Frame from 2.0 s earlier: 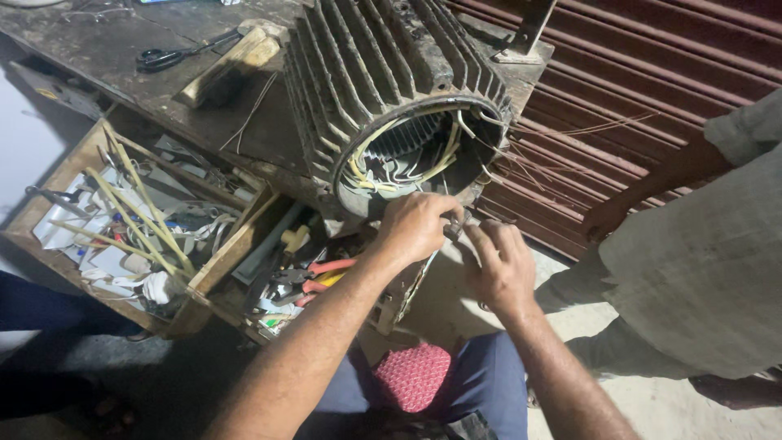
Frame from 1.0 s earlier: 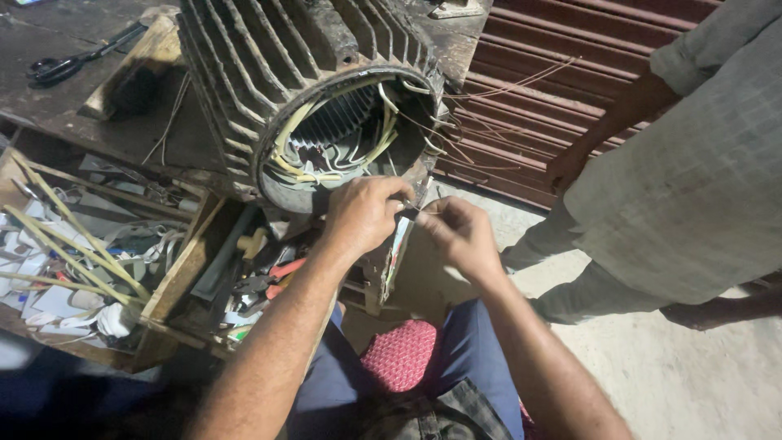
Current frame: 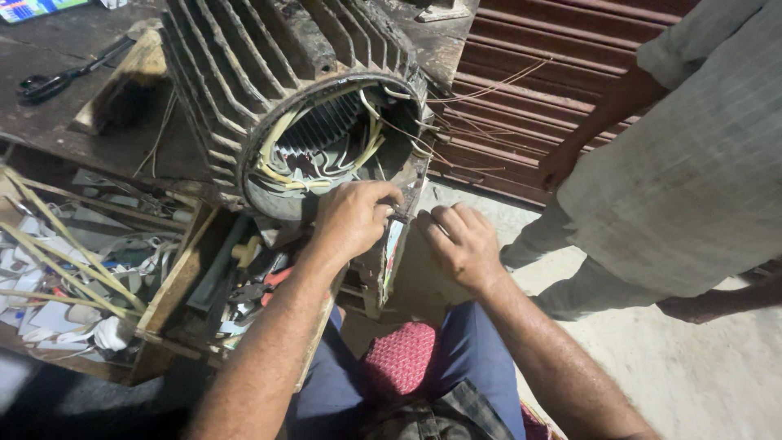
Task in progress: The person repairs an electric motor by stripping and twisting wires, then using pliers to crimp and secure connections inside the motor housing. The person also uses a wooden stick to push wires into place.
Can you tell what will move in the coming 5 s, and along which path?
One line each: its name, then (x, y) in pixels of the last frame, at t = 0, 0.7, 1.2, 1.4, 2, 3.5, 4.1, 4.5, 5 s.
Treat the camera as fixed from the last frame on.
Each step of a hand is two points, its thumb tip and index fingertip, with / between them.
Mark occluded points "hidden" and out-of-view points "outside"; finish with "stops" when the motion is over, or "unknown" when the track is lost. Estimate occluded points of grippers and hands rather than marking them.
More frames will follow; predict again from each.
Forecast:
short copper wire lead with white sleeve: (409, 215) (399, 198) (413, 206) (413, 206) (426, 141) (427, 150) (424, 146) (420, 138) (420, 138)
left hand: (387, 208)/(397, 198) (382, 204)/(401, 190) (406, 157)/(406, 113) (411, 149)/(417, 106) (401, 145)/(420, 126) (411, 142)/(416, 137) (409, 145)/(412, 137) (413, 142)/(405, 130) (422, 128)/(424, 138)
right hand: (428, 235)/(430, 225) (449, 221)/(450, 226) (501, 127)/(515, 113) (447, 144)/(449, 128) (432, 167)/(445, 146) (440, 161)/(436, 150) (430, 165)/(433, 149) (427, 155)/(428, 143) (426, 153)/(427, 147)

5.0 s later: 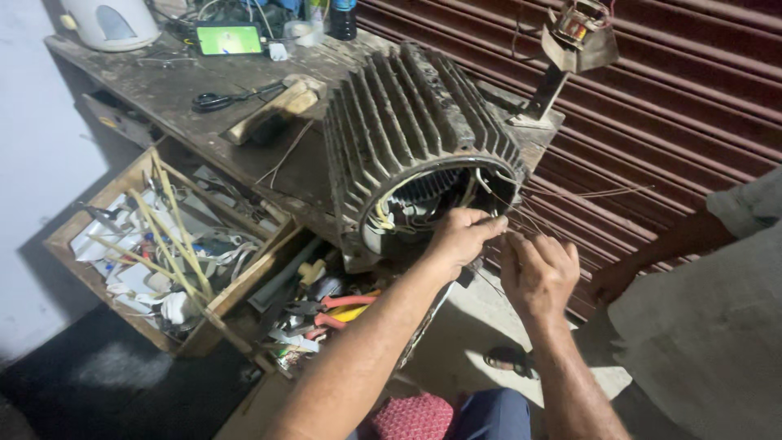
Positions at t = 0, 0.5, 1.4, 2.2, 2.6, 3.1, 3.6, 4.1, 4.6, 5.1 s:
short copper wire lead with white sleeve: (505, 227) (504, 228) (507, 225) (513, 239) (515, 244) (509, 247) (506, 252) (510, 251) (514, 253) (506, 256)
right hand: (508, 241)/(511, 237) (511, 236)/(503, 236) (520, 242)/(518, 227) (527, 252)/(531, 244) (525, 259)/(525, 252) (514, 266)/(527, 254) (509, 269)/(516, 262) (518, 269)/(521, 269) (527, 275)/(535, 272) (512, 286)/(531, 275)

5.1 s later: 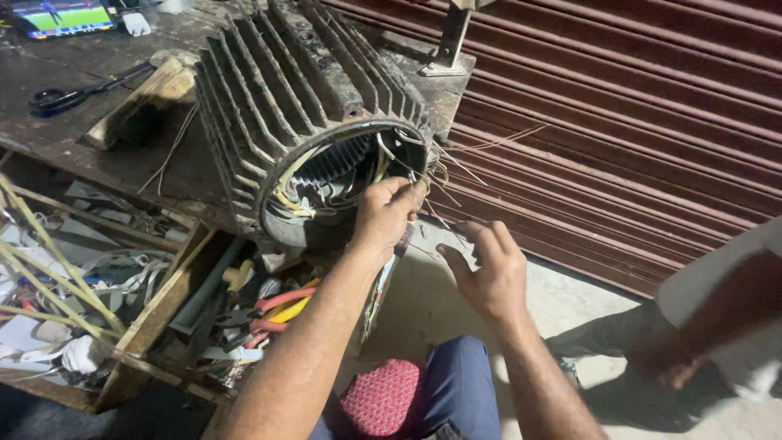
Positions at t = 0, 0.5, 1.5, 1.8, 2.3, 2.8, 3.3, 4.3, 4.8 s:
long copper wire leads with white sleeves: (418, 172) (418, 172) (419, 171) (429, 163) (425, 172) (435, 158) (427, 167) (412, 164) (432, 164)
short copper wire lead with white sleeve: (435, 216) (434, 209) (405, 233) (405, 233) hidden hidden hidden hidden hidden
left hand: (426, 184)/(425, 197) (413, 182)/(411, 169) (378, 155)/(395, 153) (388, 139)/(408, 143) (402, 137)/(415, 139) (414, 143)/(415, 136) (409, 153)/(411, 143) (415, 151)/(416, 164) (421, 149)/(428, 151)
right hand: (447, 246)/(464, 230) (447, 237)/(454, 235) (497, 216)/(501, 206) (444, 180)/(464, 140) (437, 193)/(433, 187) (448, 172)/(450, 162) (436, 187)/(434, 175) (423, 180)/(419, 175) (438, 177)/(439, 173)

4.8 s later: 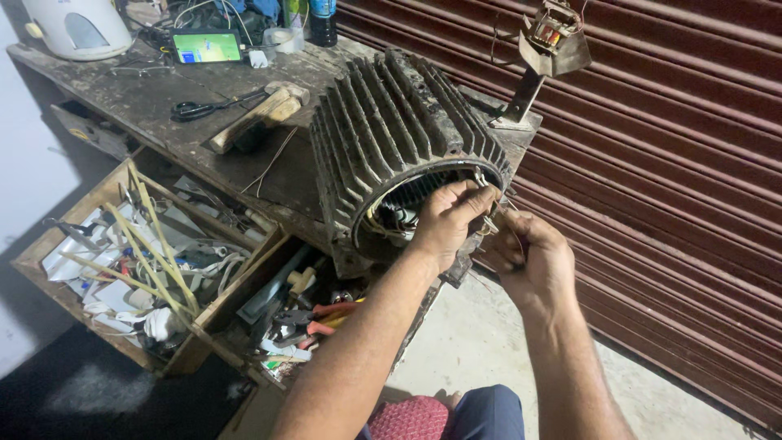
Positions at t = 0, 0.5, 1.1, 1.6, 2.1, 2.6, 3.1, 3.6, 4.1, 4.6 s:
long copper wire leads with white sleeves: (503, 204) (508, 212) (501, 204) (501, 222) (498, 215) (500, 225) (487, 211) (494, 218) stops
left hand: (492, 191)/(497, 194) (495, 190)/(499, 197) (491, 192)/(496, 196) (490, 195)/(491, 203) (491, 195)/(495, 202) (485, 191)/(487, 199) (482, 192)/(482, 203) (477, 193)/(479, 203) (484, 194)/(487, 205) (486, 189)/(489, 197)
right hand: (505, 217)/(505, 214) (534, 240)/(533, 221) (502, 215)/(505, 217) (541, 214)/(543, 207) (504, 228)/(504, 216) (544, 241)/(557, 226) (502, 241)/(496, 222) (509, 230)/(500, 231) (508, 235)/(506, 226) (494, 272)/(503, 272)

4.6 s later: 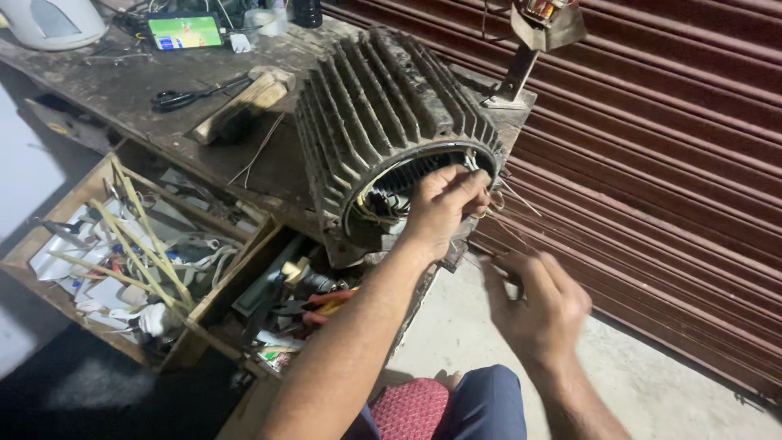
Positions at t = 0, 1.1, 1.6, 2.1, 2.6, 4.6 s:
thin white insulation sleeve: (259, 150) (259, 150) (259, 150) (259, 150) (259, 150) (223, 131)
long copper wire leads with white sleeves: (491, 210) (486, 199) (493, 208) (494, 216) (492, 185) (504, 209)
left hand: (479, 176)/(483, 184) (469, 178)/(472, 189) (469, 179)/(472, 189) (471, 180)/(476, 188) (478, 174)/(477, 189) (203, 184)/(205, 182)
right hand: (490, 260)/(499, 260) (493, 219)/(494, 212) (503, 243)/(507, 215) (499, 238)/(501, 243) (497, 210)/(498, 197) (486, 385)/(488, 383)

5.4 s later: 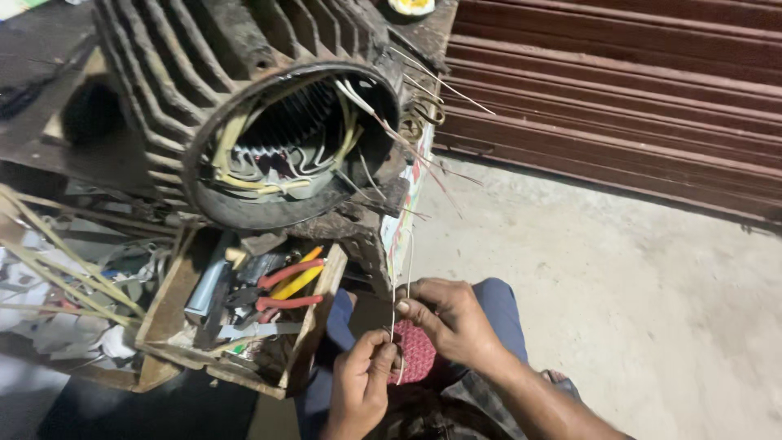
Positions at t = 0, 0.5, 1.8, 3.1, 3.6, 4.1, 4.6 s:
thin white insulation sleeve: (398, 293) (370, 338) (335, 408) (373, 380) (379, 371) (394, 330) (415, 338)
brass-handled scissors: (415, 104) (415, 104) (415, 104) (415, 104) (429, 94) (464, 333) (440, 351)
left hand: (391, 346)/(394, 343) (282, 376)/(292, 361) (338, 418)/(337, 401) (366, 389)/(367, 376) (371, 379)/(371, 368) (394, 333)/(392, 326) (412, 340)/(410, 335)
right hand: (405, 308)/(401, 303) (484, 303)/(484, 301) (456, 338)/(440, 351) (460, 156)/(456, 141) (455, 132)/(453, 121) (491, 396)/(486, 361) (445, 417)/(466, 383)

